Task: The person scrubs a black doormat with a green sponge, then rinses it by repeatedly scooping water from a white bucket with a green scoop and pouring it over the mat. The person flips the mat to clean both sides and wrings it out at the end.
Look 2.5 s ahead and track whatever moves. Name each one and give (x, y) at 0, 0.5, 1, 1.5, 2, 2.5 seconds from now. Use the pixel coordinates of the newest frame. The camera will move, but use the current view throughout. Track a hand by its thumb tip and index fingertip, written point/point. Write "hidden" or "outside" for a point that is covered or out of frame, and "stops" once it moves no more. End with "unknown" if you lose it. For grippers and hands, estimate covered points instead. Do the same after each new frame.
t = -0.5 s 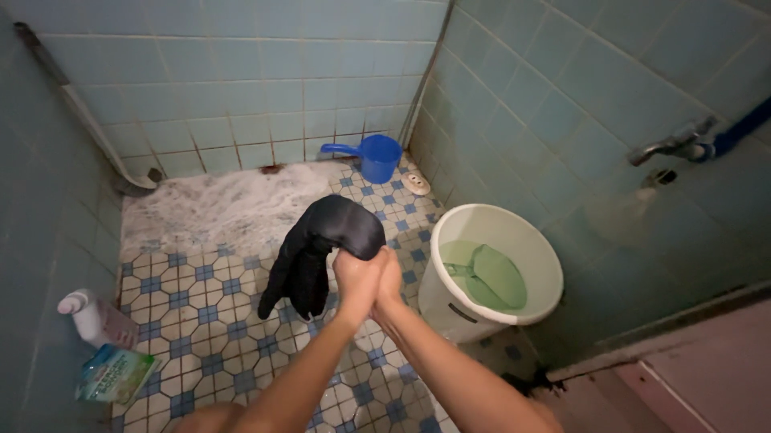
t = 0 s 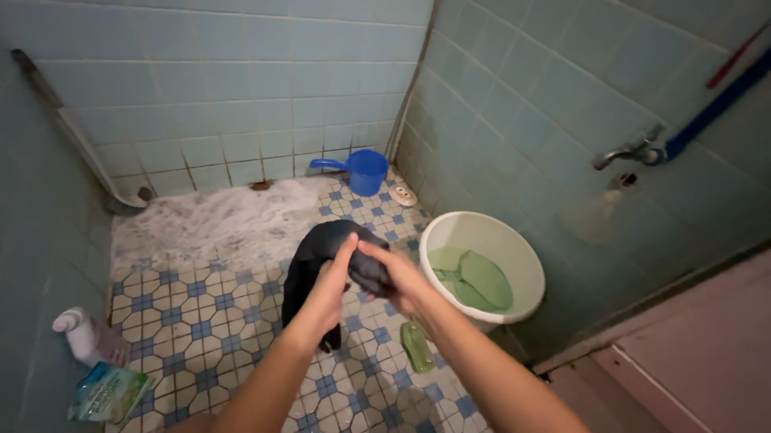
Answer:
black doormat: (328, 262) (371, 302) (368, 288) (375, 285) (355, 284) (347, 292)
green plastic scoop: (479, 280) (479, 280) (479, 280) (482, 271) (468, 256) (466, 206)
left hand: (350, 240)/(365, 252) (397, 308)/(374, 231) (383, 271)/(361, 237) (382, 297)/(371, 253) (375, 281)/(353, 247) (366, 264)/(343, 236)
right hand: (365, 240)/(356, 255) (370, 256)/(376, 246) (459, 257)/(456, 261) (446, 274)/(442, 272) (459, 272)/(458, 277) (472, 245)/(477, 261)

